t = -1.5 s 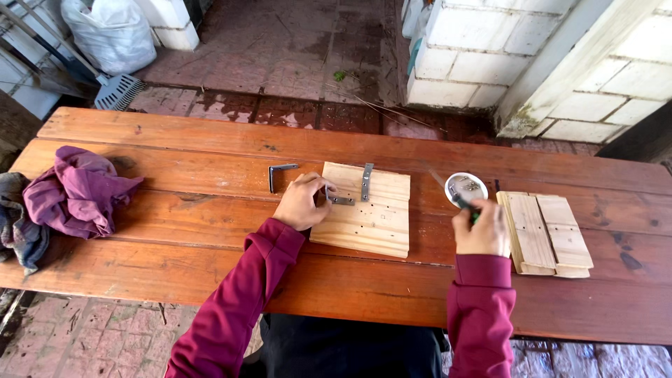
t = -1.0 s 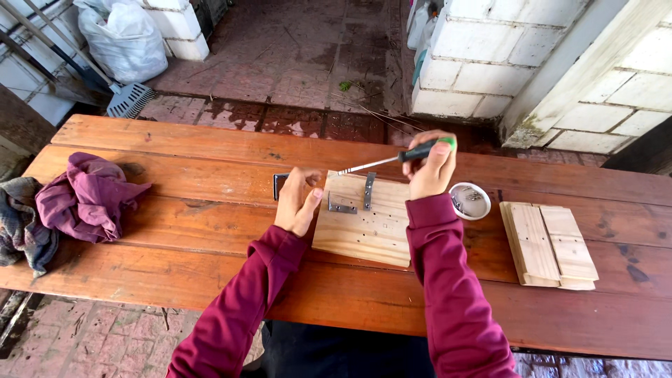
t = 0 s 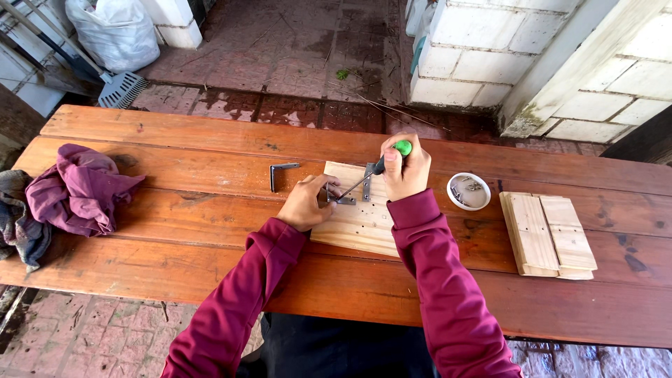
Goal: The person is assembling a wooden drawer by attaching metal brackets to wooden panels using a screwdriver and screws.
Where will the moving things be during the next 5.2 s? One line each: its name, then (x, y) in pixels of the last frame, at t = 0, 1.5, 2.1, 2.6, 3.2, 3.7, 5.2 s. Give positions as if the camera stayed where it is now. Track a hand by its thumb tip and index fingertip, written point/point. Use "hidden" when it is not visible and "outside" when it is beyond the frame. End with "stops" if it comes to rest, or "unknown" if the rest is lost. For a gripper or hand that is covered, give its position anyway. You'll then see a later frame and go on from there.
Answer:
green and black screwdriver: (375, 171) (344, 158) (355, 164) (334, 157) stops
right hand: (390, 147)/(389, 149) (333, 145)/(339, 133) (375, 118)/(354, 149) (329, 109)/(325, 123) (343, 103)/(332, 116) (332, 110)/(327, 122) (345, 104)/(338, 111)

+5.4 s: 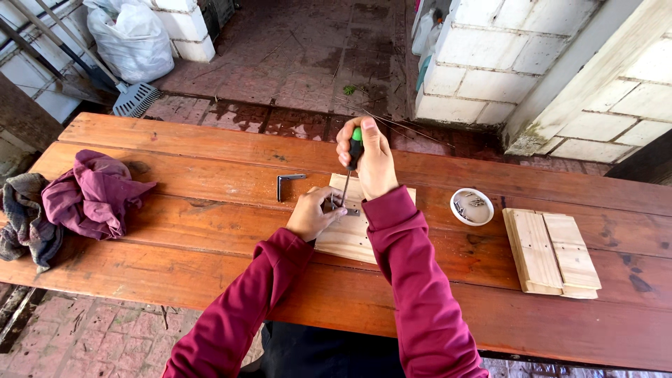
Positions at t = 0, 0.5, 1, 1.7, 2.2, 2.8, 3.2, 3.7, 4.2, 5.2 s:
green and black screwdriver: (350, 168) (347, 168) (341, 168) (340, 170) (343, 166) (346, 167) (353, 167) (346, 170) (347, 177) (440, 230)
right hand: (366, 114)/(341, 130) (349, 120)/(351, 123) (336, 121)/(337, 128) (336, 124)/(342, 127) (340, 122)/(343, 127) (347, 119)/(348, 125) (368, 108)/(350, 126) (353, 124)/(323, 141) (358, 143)/(328, 159) (441, 253)/(457, 255)

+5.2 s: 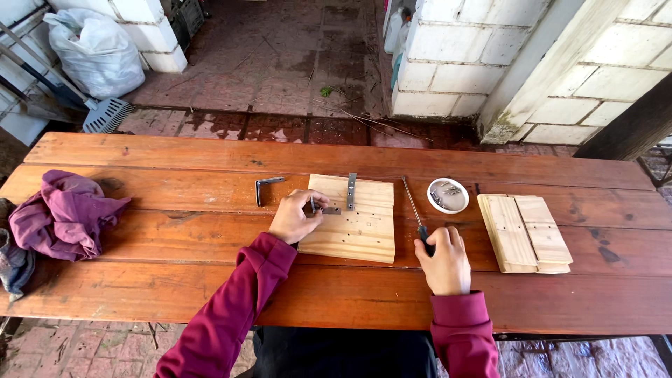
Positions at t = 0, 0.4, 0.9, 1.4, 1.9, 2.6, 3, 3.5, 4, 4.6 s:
small metal screw: (324, 209) hidden hidden hidden hidden hidden (419, 206) (451, 198) hidden hidden
left hand: (321, 213)/(327, 202) (322, 212)/(325, 196) (322, 207)/(322, 187) (314, 211)/(320, 188) (314, 212)/(319, 189) (316, 212)/(323, 194) (319, 213)/(324, 196) (319, 209)/(324, 195) (319, 211)/(323, 193) (316, 212)/(318, 203)
right hand: (421, 244)/(436, 244) (339, 206)/(339, 203) (324, 204)/(330, 201) (323, 206)/(327, 202) (327, 209)/(317, 194) (347, 227)/(347, 225) (419, 210)/(419, 205) (451, 200)/(456, 195) (446, 198)/(450, 194) (420, 242)/(424, 241)

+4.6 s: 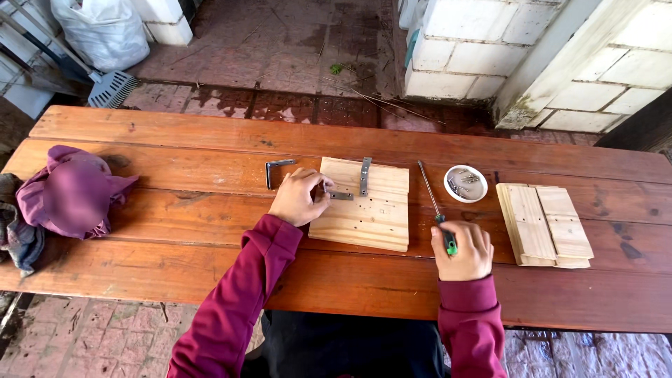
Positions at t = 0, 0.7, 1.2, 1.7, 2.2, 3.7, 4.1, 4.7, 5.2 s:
green and black screwdriver: (438, 213) (414, 158) (374, 160) (377, 160) (361, 158) (359, 154) (364, 153) (357, 151) (357, 152)
right hand: (433, 232)/(438, 232) (450, 134)/(449, 111) (390, 139)/(390, 117) (396, 136)/(398, 116) (361, 120)/(353, 130) (361, 103)/(361, 116) (383, 96)/(361, 116) (374, 98)/(352, 109) (364, 100)/(367, 105)

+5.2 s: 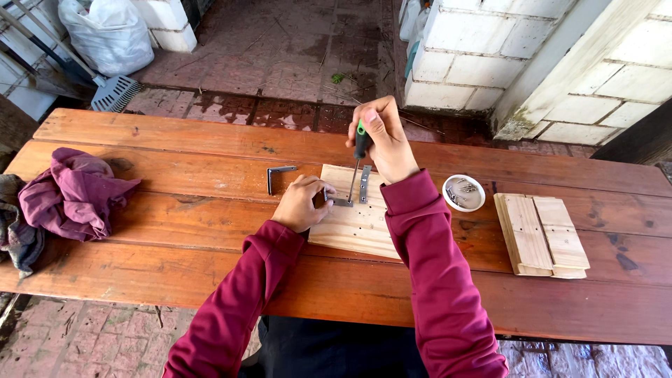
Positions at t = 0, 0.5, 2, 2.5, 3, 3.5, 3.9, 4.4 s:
green and black screwdriver: (358, 160) (345, 165) (361, 160) (360, 161) (355, 163) (359, 164) (355, 165) (365, 168)
right hand: (366, 109)/(369, 114) (335, 118)/(342, 116) (378, 103)/(358, 126) (376, 108)/(353, 125) (370, 110)/(343, 128) (377, 108)/(350, 135) (371, 115)/(343, 135) (394, 111)/(360, 132)

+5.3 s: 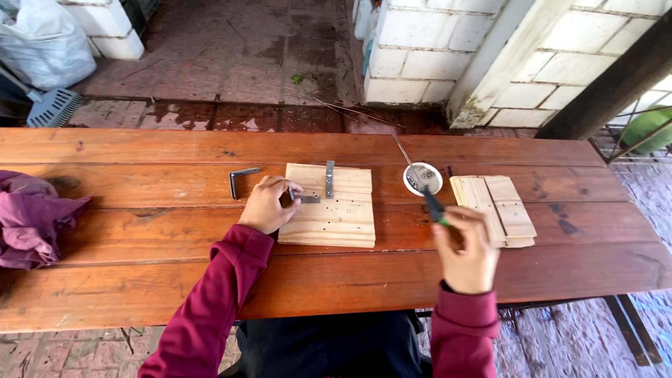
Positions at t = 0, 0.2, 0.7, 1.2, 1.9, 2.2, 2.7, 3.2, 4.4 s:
green and black screwdriver: (424, 189) (407, 202) stops
metal L-shaped bracket: (302, 198) (303, 199) (302, 200) (298, 198) (302, 200) (303, 199) (307, 197) (301, 199) (248, 171)
small metal screw: (316, 198) (316, 198) (316, 198) (325, 199) (340, 201) (412, 204) hidden hidden hidden
left hand: (299, 202)/(300, 191) (300, 202)/(302, 190) (299, 203)/(300, 192) (298, 198)/(298, 191) (298, 202)/(298, 192) (300, 202)/(302, 193) (302, 198)/(303, 188) (296, 202)/(299, 187) (241, 180)/(234, 166)
right hand: (439, 221)/(446, 214) (413, 232)/(421, 232) (347, 206)/(351, 205) (311, 197)/(313, 197) (341, 201)/(337, 201) (411, 206)/(411, 201) (424, 180)/(424, 179) (387, 167)/(384, 164) (333, 202)/(330, 198)

